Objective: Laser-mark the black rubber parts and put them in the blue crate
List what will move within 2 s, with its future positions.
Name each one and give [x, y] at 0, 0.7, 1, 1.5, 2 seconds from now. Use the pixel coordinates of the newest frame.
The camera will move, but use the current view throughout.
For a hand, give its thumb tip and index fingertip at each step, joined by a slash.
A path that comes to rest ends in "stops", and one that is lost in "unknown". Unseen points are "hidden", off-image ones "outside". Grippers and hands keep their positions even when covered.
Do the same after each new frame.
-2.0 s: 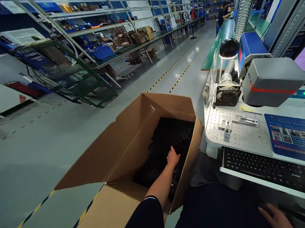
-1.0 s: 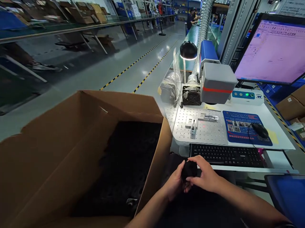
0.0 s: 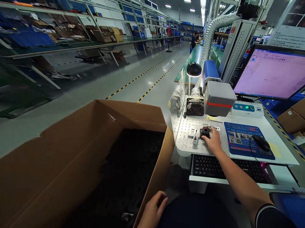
left hand: [165, 197]/[164, 200] [154, 187]/[152, 186] [149, 181]/[151, 184] [149, 162]/[143, 156] [154, 156]/[144, 153]
right hand: [203, 136]/[210, 127] [204, 137]/[210, 130] [218, 158]/[219, 154] [227, 193]/[227, 186] [220, 186]/[214, 177]

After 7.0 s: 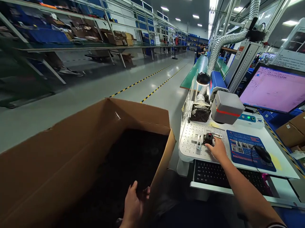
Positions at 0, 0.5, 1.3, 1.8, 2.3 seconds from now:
black rubber part: [140, 192] [142, 183] [145, 183] [147, 180] [148, 181]
left hand: [139, 180]/[143, 182] [145, 176]/[144, 180] [148, 177]/[144, 179] [150, 176]/[146, 178] [151, 176]/[146, 178]
right hand: [207, 143]/[212, 138] [209, 143]/[210, 141] [211, 144]/[214, 140] [223, 187]/[217, 181] [222, 173]/[218, 167]

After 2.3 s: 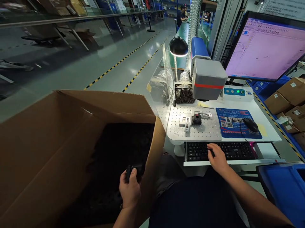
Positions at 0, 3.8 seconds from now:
black rubber part: [134, 173] [196, 122]
left hand: [135, 168]/[132, 170] [111, 152]/[101, 150]
right hand: [210, 152]/[206, 147] [196, 126]/[198, 119]

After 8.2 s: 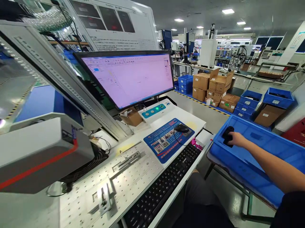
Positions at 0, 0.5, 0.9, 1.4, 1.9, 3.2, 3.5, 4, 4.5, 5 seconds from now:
black rubber part: hidden hidden outside outside [114, 218] [112, 189] stops

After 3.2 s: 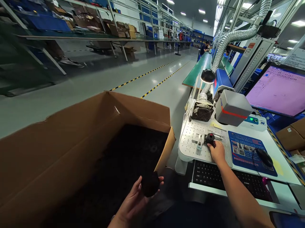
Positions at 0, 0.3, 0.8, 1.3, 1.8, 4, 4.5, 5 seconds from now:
black rubber part: [210, 139] [210, 139] [210, 139] [212, 138] [212, 138] outside hidden hidden
black rubber part: [150, 184] [150, 184] [150, 184] [152, 181] [152, 181] hidden [215, 195] [211, 202]
right hand: [209, 144]/[211, 145] [210, 144]/[213, 142] [210, 145]/[211, 144] [224, 174]/[220, 169] [223, 185]/[220, 178] outside unknown

